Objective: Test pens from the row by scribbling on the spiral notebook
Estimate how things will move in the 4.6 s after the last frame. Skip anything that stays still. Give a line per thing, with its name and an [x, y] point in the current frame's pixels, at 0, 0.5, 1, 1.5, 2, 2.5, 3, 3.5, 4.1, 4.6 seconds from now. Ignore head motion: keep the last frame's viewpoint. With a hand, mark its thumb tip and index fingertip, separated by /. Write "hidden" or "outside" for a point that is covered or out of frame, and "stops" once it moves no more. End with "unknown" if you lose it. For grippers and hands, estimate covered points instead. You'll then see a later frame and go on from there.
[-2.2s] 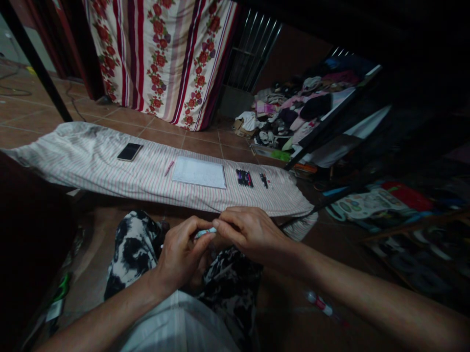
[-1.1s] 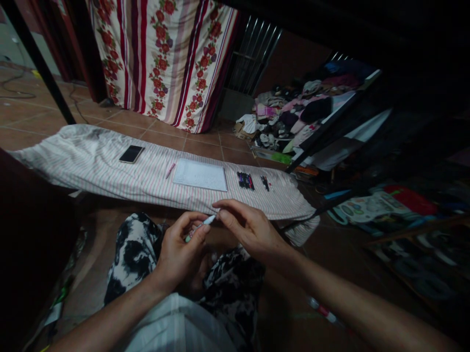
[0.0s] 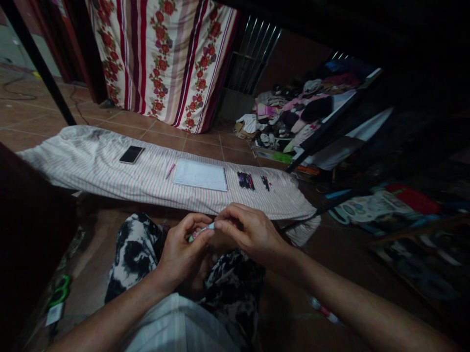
light blue-green pen: [202, 232] [204, 230] [209, 234] [208, 234] [207, 236] [208, 233] [212, 237] stops
left hand: [212, 230]/[211, 224] [213, 229]/[216, 223] [213, 236]/[218, 227] [207, 241]/[209, 239] [206, 243]/[209, 240] [207, 240]/[209, 235] [213, 243]/[216, 242] stops
right hand: [217, 223]/[219, 226] [217, 219]/[218, 223] [222, 223]/[222, 227] [226, 223]/[220, 223] [222, 225]/[219, 224] [224, 223]/[220, 217] stops

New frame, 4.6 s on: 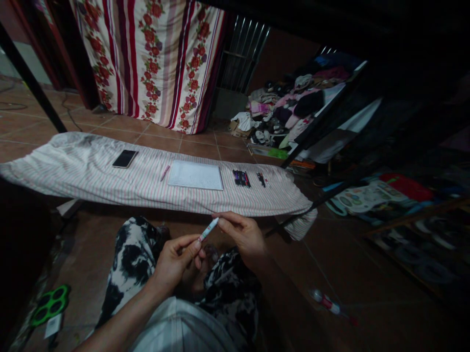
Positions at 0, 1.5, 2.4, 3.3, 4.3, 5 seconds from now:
light blue-green pen: [203, 236] [202, 236] [201, 237] [201, 232] [187, 213] [212, 211]
left hand: [204, 242]/[207, 240] [204, 243]/[206, 241] [203, 242]/[207, 244] [203, 238]/[206, 236] [188, 208]/[191, 207] [211, 207]/[212, 207]
right hand: [218, 220]/[212, 217] [216, 222]/[211, 216] [212, 222]/[209, 219] [211, 217]/[208, 214] [204, 233]/[202, 221] [212, 214]/[212, 206]

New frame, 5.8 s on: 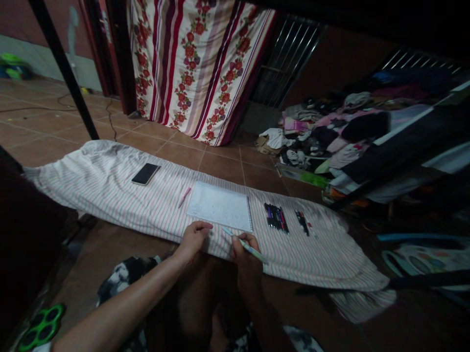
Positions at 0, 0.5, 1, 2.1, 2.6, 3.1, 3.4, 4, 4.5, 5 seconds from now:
light blue-green pen: [245, 245] [222, 184] [220, 181] [219, 182] [221, 181] [245, 191] [278, 204] [315, 223] [309, 221] [303, 219]
left hand: [206, 230]/[211, 227] [208, 215]/[210, 207] [208, 216]/[209, 207] [207, 217]/[209, 208] [208, 217]/[209, 208] [210, 214]/[210, 210] [211, 213]/[209, 209] [218, 209]/[215, 206] [219, 209]/[217, 208] [211, 204]/[209, 203]
right hand: [236, 235]/[239, 239] [217, 188]/[219, 189] [216, 186]/[215, 189] [215, 188]/[213, 189] [217, 186]/[216, 188] [237, 195]/[233, 198] [270, 209]/[269, 211] [312, 228]/[318, 228] [310, 229]/[310, 227] [288, 216]/[284, 214]

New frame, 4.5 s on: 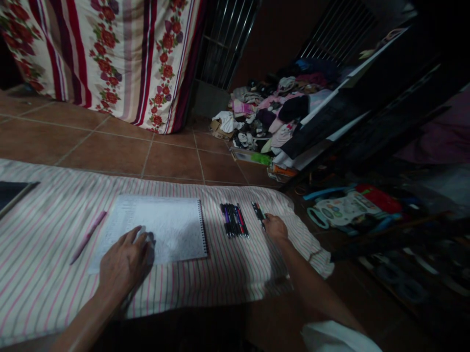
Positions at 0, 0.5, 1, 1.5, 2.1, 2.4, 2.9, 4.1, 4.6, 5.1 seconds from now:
pink pen: [89, 237] [89, 237] [89, 237] [86, 232] [96, 217] [100, 221] [104, 219] [144, 229] [144, 233] [145, 237]
left hand: [148, 243]/[149, 236] [133, 238]/[134, 233] [70, 238]/[74, 236] [77, 241]/[84, 241] [93, 229]/[98, 228] [99, 230]/[99, 226] [106, 227]/[109, 226] [131, 240]/[141, 225] [136, 241]/[141, 236] [139, 241]/[143, 248]
right hand: [265, 221]/[265, 218] [245, 216]/[241, 213] [191, 235]/[187, 232] [157, 258]/[154, 254] [115, 241]/[114, 240] [112, 239]/[117, 237] [123, 231]/[127, 229] [152, 221]/[155, 224] [149, 223]/[152, 227] [151, 226]/[152, 231]

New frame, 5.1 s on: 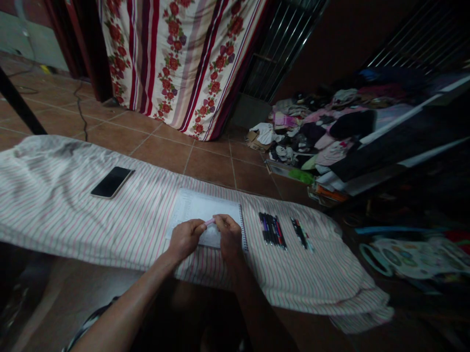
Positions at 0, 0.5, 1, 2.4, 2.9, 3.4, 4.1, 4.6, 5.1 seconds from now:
pink pen: [206, 224] [205, 218] [209, 223] outside hidden hidden hidden hidden hidden
left hand: [205, 225]/[204, 231] [198, 224]/[201, 217] [205, 226]/[206, 223] outside outside unknown
right hand: [216, 216]/[215, 220] [214, 213]/[210, 222] [219, 213]/[218, 228] outside/[299, 349] unknown

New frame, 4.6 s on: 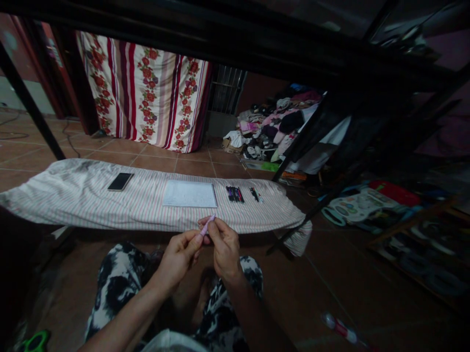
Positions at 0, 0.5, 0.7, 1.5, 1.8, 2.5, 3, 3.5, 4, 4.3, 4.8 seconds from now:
pink pen: [205, 228] [199, 229] [199, 228] [200, 234] [195, 224] [193, 229] [192, 240] [193, 223] [195, 228] [195, 233] [196, 237]
left hand: [205, 234]/[209, 242] [195, 239]/[201, 228] [197, 238]/[199, 231] [198, 240]/[204, 234] [188, 235]/[190, 223] [180, 241]/[189, 229] [184, 248]/[189, 239] [180, 239]/[189, 223] [183, 241]/[190, 227] [183, 245]/[191, 231] [188, 251]/[194, 236]
right hand: [210, 221]/[201, 222] [206, 217]/[205, 218] [209, 215]/[205, 219] [210, 219]/[202, 220] [207, 216]/[204, 217] [203, 217]/[208, 238] [203, 224]/[207, 249] [205, 215]/[201, 215] [205, 219]/[201, 221] [206, 222]/[203, 222] [208, 224]/[203, 227]

